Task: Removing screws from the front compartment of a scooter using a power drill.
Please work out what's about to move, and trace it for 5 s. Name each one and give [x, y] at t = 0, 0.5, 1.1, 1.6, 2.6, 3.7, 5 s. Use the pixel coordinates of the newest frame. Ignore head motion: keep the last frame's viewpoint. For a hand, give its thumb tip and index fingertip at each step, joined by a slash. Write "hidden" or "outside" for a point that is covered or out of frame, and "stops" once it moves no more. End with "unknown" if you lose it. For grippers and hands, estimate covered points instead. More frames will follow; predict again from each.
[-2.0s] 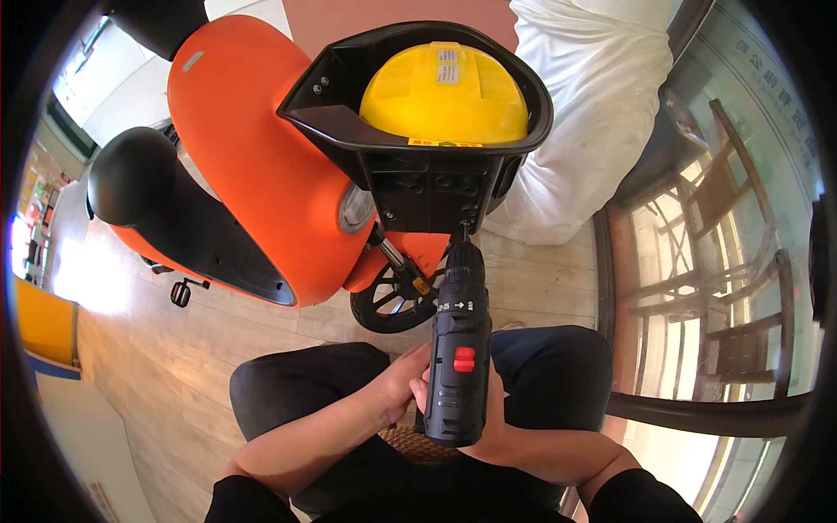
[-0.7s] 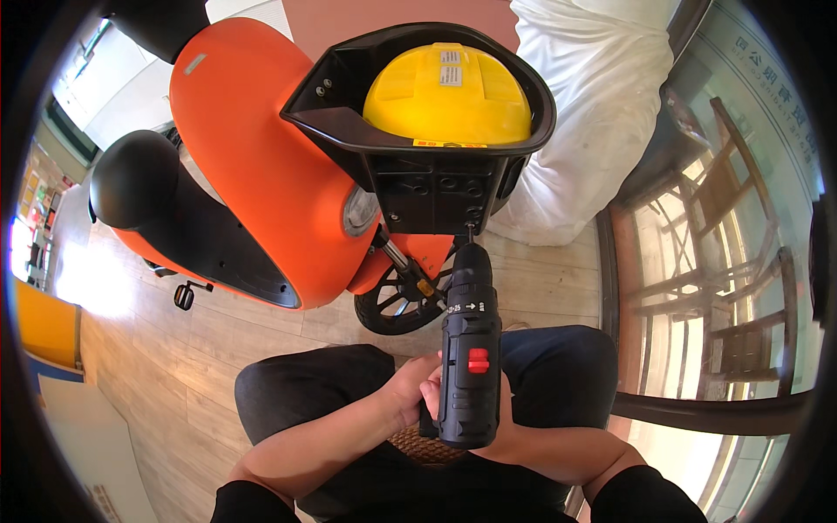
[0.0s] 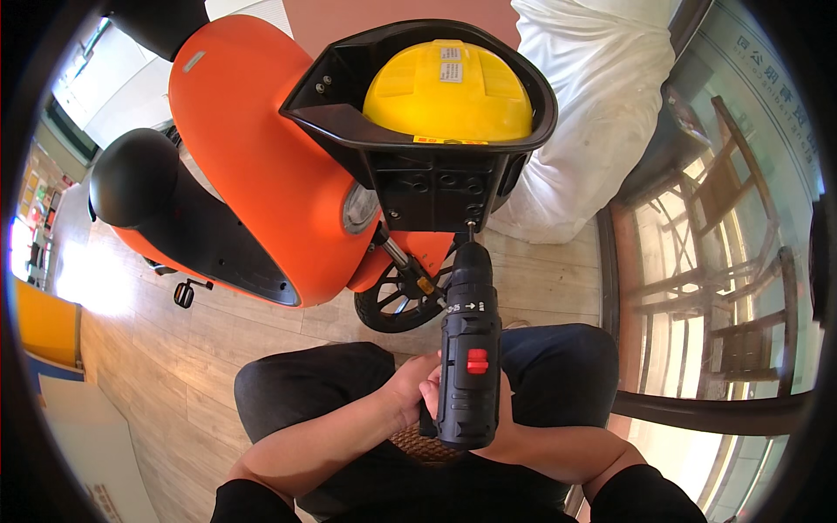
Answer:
black cordless drill: [471, 345] [471, 346] [471, 348] [471, 349] [473, 351] [524, 346] [521, 343]
small silver screw: [471, 224] [471, 224] [472, 226] [471, 227] [473, 227] hidden [450, 219]
left hand: [441, 348]/[462, 362] [443, 348]/[463, 365] [448, 351]/[466, 367] [451, 354]/[467, 369] [449, 352]/[468, 368] [468, 225]/[448, 246] [456, 234]/[454, 225]
right hand: [426, 388]/[438, 362] [425, 389]/[438, 361] [424, 391]/[437, 365] [425, 390]/[436, 385] [428, 390]/[438, 380] [474, 384]/[491, 359] [478, 379]/[492, 345]

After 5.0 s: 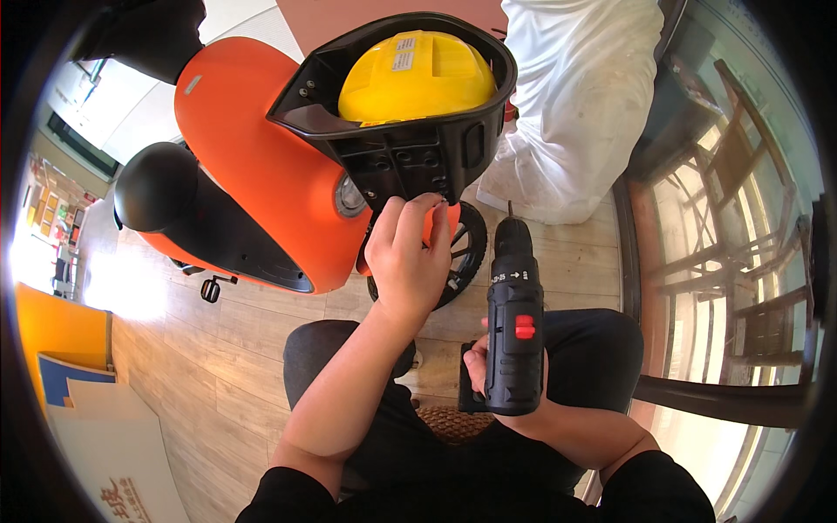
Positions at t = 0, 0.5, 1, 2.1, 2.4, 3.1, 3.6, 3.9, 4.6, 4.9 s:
black cordless drill: [515, 318] [512, 316] [508, 316] [499, 317] stops
right hand: [473, 355]/[484, 319] [462, 359]/[480, 324] [460, 359]/[479, 325] [456, 364]/[477, 322] [457, 359]/[476, 336] [455, 363]/[474, 322] stops

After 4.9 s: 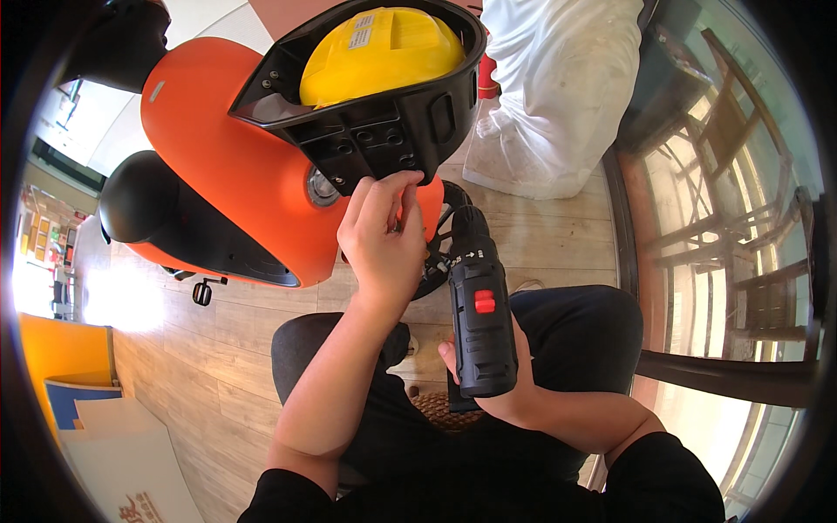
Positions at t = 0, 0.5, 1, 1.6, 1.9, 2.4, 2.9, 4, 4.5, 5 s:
black cordless drill: [480, 298] [478, 299] [477, 299] [434, 310] [443, 304] [443, 307] [445, 307] [423, 311] stops
left hand: [415, 186]/[411, 185] [416, 178]/[403, 193] [414, 183]/[405, 177] [386, 229]/[422, 246] [396, 254]/[429, 260] [401, 256]/[430, 254] [401, 255]/[429, 253] [387, 230]/[406, 248] [389, 230]/[400, 242] [394, 234]/[404, 246]
right hand: [442, 357]/[456, 312] [441, 358]/[455, 314] [439, 355]/[457, 316] [412, 357]/[431, 312] [416, 347]/[434, 310] [415, 350]/[432, 311] [415, 349]/[433, 312] [386, 348]/[406, 323] stops

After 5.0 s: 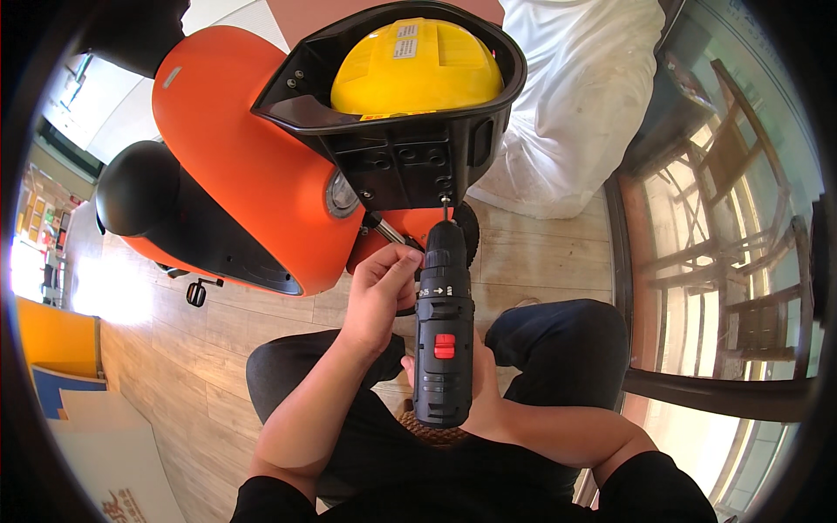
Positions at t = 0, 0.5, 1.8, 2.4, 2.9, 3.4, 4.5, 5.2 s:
black cordless drill: [443, 331] [445, 332] [446, 332] [448, 332] [450, 336] [501, 363] [630, 271] [631, 278]
left hand: [411, 251]/[420, 264] [415, 254]/[422, 265] [395, 247]/[414, 249] [393, 227]/[422, 233] [436, 195]/[458, 210] [393, 264]/[394, 275] outside [461, 393]/[508, 392]
right hand: [404, 367]/[427, 339] [405, 369]/[428, 338] [406, 372]/[431, 339] [406, 381]/[429, 330] [416, 372]/[436, 341] [460, 385]/[452, 370] [590, 256]/[599, 235] [577, 268]/[602, 242]

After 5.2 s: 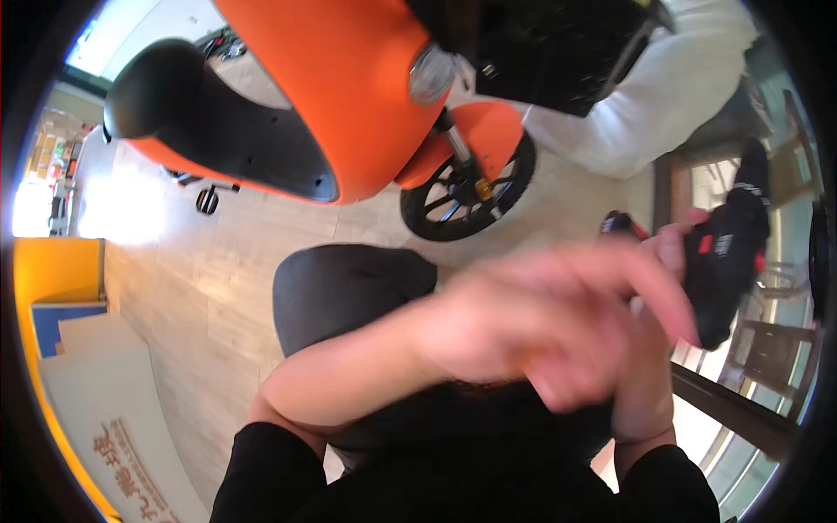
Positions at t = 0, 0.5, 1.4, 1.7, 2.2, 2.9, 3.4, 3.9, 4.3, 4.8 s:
black cordless drill: [717, 251] [494, 277] [475, 241] [473, 240] [470, 241] [449, 234] [473, 230] [461, 230] [465, 233] [450, 231]
left hand: [609, 341]/[658, 344] [422, 118]/[470, 163] [442, 93]/[506, 146] [436, 92]/[501, 139] [437, 88]/[503, 139] [430, 89]/[491, 149] [436, 78]/[496, 134] [435, 87]/[494, 141] [435, 90]/[494, 142] [425, 96]/[458, 126]
right hand: [672, 224]/[694, 206] [454, 304]/[462, 271] [428, 290]/[454, 248] [425, 285]/[457, 241] [428, 287]/[452, 244] [410, 279]/[443, 229] [393, 282]/[419, 285] [389, 284]/[421, 255] [392, 290]/[417, 251] [410, 277]/[422, 242]

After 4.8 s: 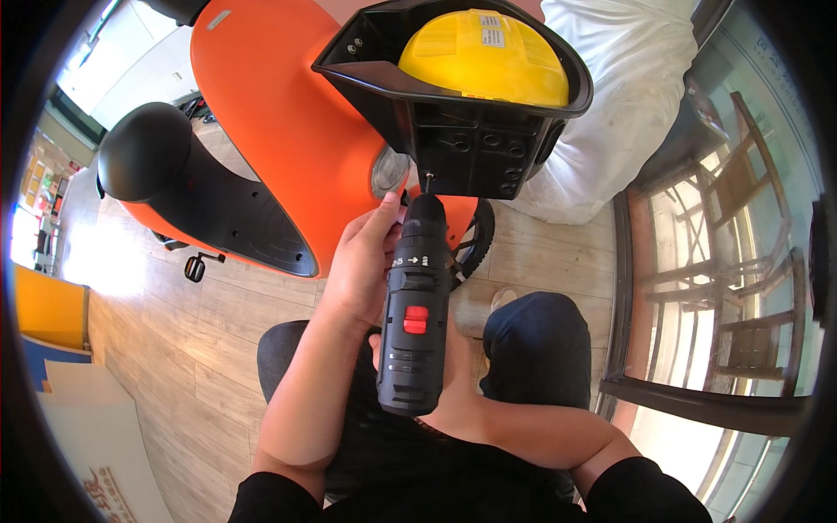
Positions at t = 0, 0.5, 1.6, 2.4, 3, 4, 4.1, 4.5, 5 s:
black cordless drill: [416, 305] [401, 305] [401, 309] [405, 311] [409, 315] [466, 347] [484, 347] [575, 300] [568, 295]
small silver screw: [429, 175] [429, 176] [426, 178] [428, 178] [428, 181] [417, 192] [410, 211] [444, 271] hidden
left hand: [389, 191]/[418, 214] [385, 195]/[399, 216] [395, 196]/[408, 218] [394, 196]/[414, 209] [405, 179]/[434, 204] [406, 187]/[408, 202] [399, 210]/[404, 221] [444, 251]/[466, 264] [491, 302]/[513, 319]
right hand: [386, 344]/[394, 315] [355, 353]/[387, 303] [357, 354]/[388, 307] [357, 361]/[389, 313] [358, 366]/[391, 319] [437, 362]/[430, 347] [439, 364]/[445, 344] [508, 341]/[523, 302] [553, 356]/[514, 311]

